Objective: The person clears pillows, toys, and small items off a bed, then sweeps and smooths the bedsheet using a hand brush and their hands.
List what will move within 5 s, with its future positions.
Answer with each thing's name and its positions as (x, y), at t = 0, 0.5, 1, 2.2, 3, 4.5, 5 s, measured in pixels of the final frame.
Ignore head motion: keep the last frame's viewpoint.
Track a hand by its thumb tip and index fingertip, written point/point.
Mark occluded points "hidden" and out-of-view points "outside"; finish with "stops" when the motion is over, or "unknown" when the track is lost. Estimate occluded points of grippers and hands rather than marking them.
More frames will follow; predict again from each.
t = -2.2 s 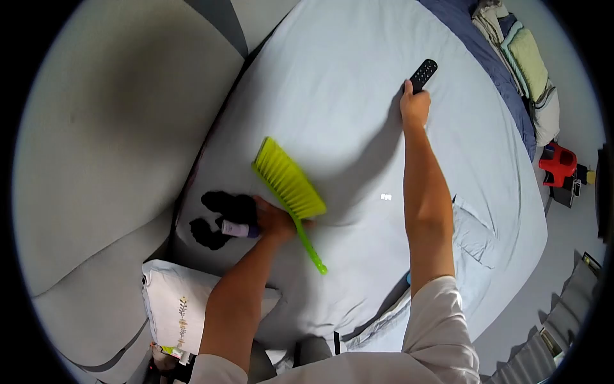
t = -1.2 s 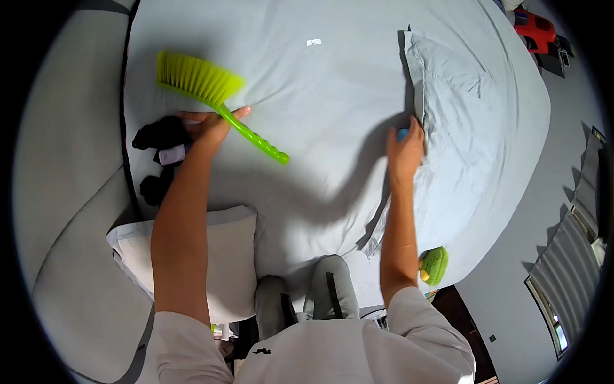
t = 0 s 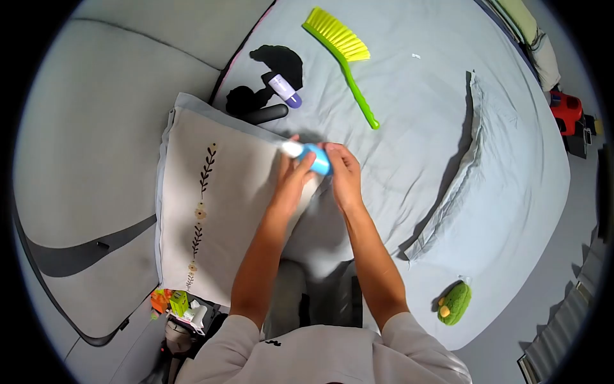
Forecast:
green hand brush: (343, 58) (363, 54) (365, 78) (424, 56) (414, 63) (375, 31) (481, 42)
blue lint roller with white handle: (309, 156) (297, 88) (247, 115) (255, 126) (253, 122) (338, 132) (338, 132)
small purple bottle: (285, 90) (285, 91) (261, 117) (258, 113) (252, 108) stops
black sock: (281, 60) (281, 60) (252, 84) (243, 97) (241, 97) (246, 94) (246, 94)
black sock: (244, 100) (244, 100) (231, 109) (226, 120) stops
left hand: (312, 155)/(298, 139) (292, 103)/(302, 74) (253, 125)/(246, 107) (265, 129)/(250, 108) (262, 123)/(243, 106) (378, 80)/(320, 60) (378, 80)/(324, 64)
right hand: (327, 150)/(322, 148) (365, 100)/(367, 111) (385, 118)/(382, 144) (432, 86)/(428, 108) (427, 115)/(424, 140) (405, 57)/(398, 75) (484, 69)/(478, 78)

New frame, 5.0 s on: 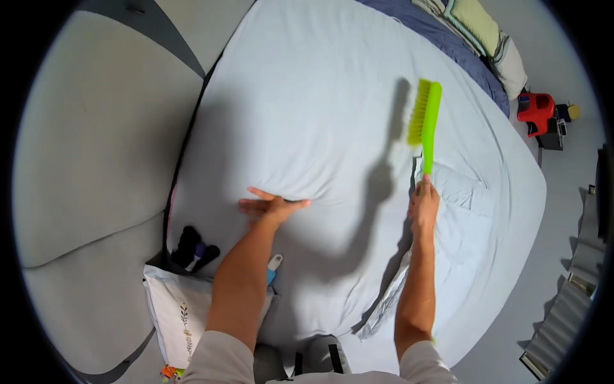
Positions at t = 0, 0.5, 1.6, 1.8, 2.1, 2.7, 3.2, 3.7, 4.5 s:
green hand brush: (427, 130) (367, 78) (451, 99) (373, 14) (358, 18) (385, 79) (483, 150) (385, 224) (375, 227)
left hand: (307, 201)/(252, 192) (315, 197)/(261, 188) (307, 198)/(247, 190) (309, 198)/(247, 190) (308, 198)/(248, 191) (306, 200)/(248, 190) (306, 199)/(247, 191) (309, 199)/(251, 192) (394, 296)/(387, 275)
right hand: (427, 174)/(416, 189) (383, 109)/(377, 125) (438, 134)/(427, 145) (377, 52)/(362, 57) (373, 38)/(364, 43) (401, 126)/(392, 135) (482, 172)/(474, 176) (379, 273)/(389, 268) (365, 276)/(374, 267)

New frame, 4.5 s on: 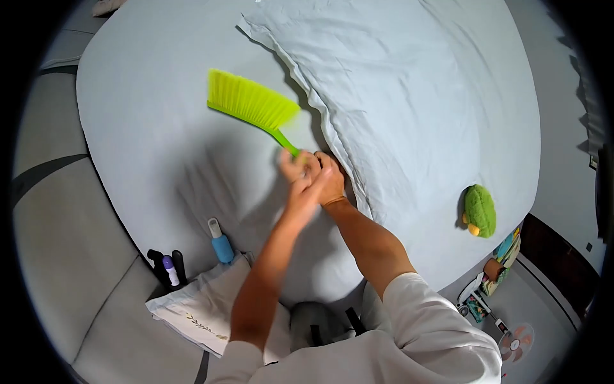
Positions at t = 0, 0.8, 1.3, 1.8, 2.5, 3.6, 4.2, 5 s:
green hand brush: (266, 115) (431, 333) (497, 264) (514, 265) (542, 265) hidden (453, 327) (452, 303)
embroidered pillow with pale blue back: (379, 106) (531, 247) hidden outside (409, 369) (446, 355) (171, 334) (88, 214)
right hand: (309, 171)/(309, 153) (449, 341)/(457, 331) (493, 292)/(490, 292) (477, 294)/(466, 287) (512, 304)/(506, 290) (538, 368)/(534, 355) (445, 334)/(444, 337) (445, 321)/(434, 326)

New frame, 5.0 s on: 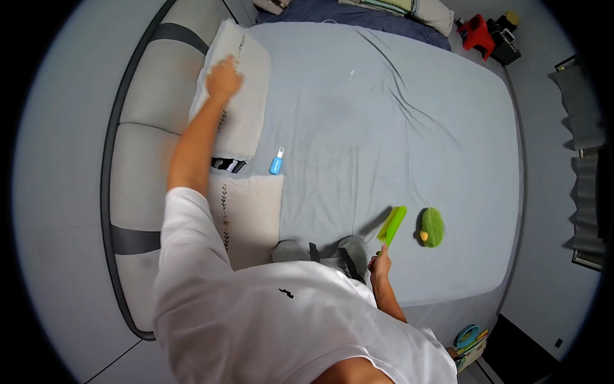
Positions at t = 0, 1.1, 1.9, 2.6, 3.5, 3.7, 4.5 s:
green hand brush: (390, 228) (410, 118) (319, 77) (328, 73) (398, 84) (428, 82) (431, 75)
left hand: (239, 74)/(231, 58) (325, 139)/(294, 133) (324, 110)/(300, 124) (322, 109)/(299, 126) (321, 111)/(298, 127) (322, 110)/(299, 127) (325, 107)/(298, 121)
right hand: (384, 244)/(377, 252) (415, 136)/(413, 142) (334, 90)/(333, 97) (342, 88)/(341, 96) (403, 101)/(399, 104) (424, 97)/(419, 102) (432, 84)/(429, 90)

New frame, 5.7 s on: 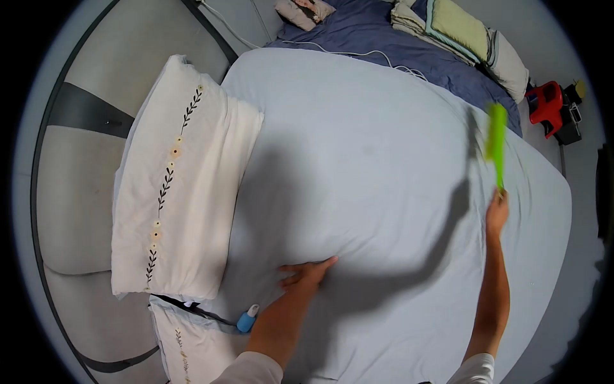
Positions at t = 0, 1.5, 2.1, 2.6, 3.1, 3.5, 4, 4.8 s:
green hand brush: (498, 149) (516, 276) (420, 289) (422, 322) (356, 335) (359, 336) (365, 338) outside
left hand: (335, 256)/(278, 271) (338, 259)/(289, 267) (336, 255)/(310, 260) (339, 257)/(299, 266) (340, 265)/(324, 256) (332, 274)/(301, 268) outside/(285, 376) outside/(286, 374)
right hand: (498, 189)/(499, 188) (511, 301)/(508, 306) (444, 326)/(447, 323) (409, 365)/(418, 362) (382, 359)/(394, 354) (383, 359)/(395, 356) (382, 362)/(392, 359) outside

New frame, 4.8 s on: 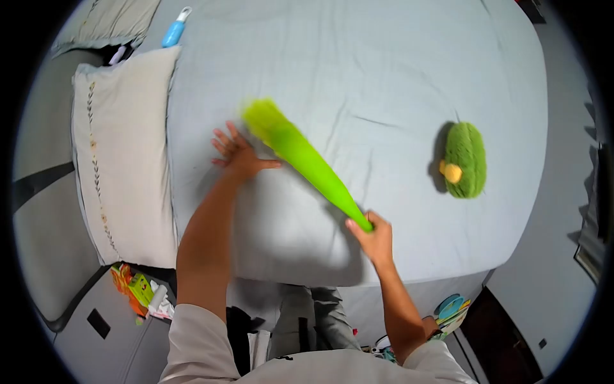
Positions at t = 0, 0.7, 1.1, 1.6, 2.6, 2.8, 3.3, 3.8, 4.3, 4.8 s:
green hand brush: (307, 161) (498, 278) (370, 236) (279, 186) (481, 217) (481, 229) (445, 253) (391, 290) (520, 261) (463, 167)
green plush toy: (463, 160) (459, 158) (237, 137) (197, 68) stops
left hand: (278, 163)/(227, 126) (467, 177)/(439, 155) (220, 201)/(204, 176) (256, 258)/(218, 235) (277, 301)/(271, 293) (280, 309)/(277, 304) (311, 293)/(314, 285) (399, 269)/(400, 258) (421, 208)/(394, 181) (427, 205)/(393, 176)
right hand: (347, 222)/(363, 228) (450, 299)/(443, 297) (374, 285)/(365, 294) (323, 222)/(326, 222) (475, 240)/(466, 245) (459, 271)/(452, 273) (447, 288)/(444, 286) (407, 311)/(409, 304) (506, 280)/(500, 283) (475, 207)/(472, 207)

